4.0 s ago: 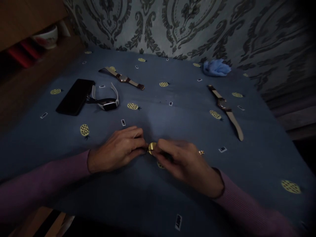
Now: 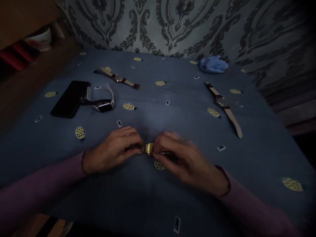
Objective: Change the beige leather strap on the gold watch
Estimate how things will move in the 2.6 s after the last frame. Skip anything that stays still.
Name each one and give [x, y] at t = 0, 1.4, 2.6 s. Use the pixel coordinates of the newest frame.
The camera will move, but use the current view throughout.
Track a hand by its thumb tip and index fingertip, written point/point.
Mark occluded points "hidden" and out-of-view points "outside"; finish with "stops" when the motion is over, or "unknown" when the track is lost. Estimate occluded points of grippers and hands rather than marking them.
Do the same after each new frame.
right hand: [156, 152]/[158, 161] [160, 145]/[157, 151] [158, 148]/[157, 157]

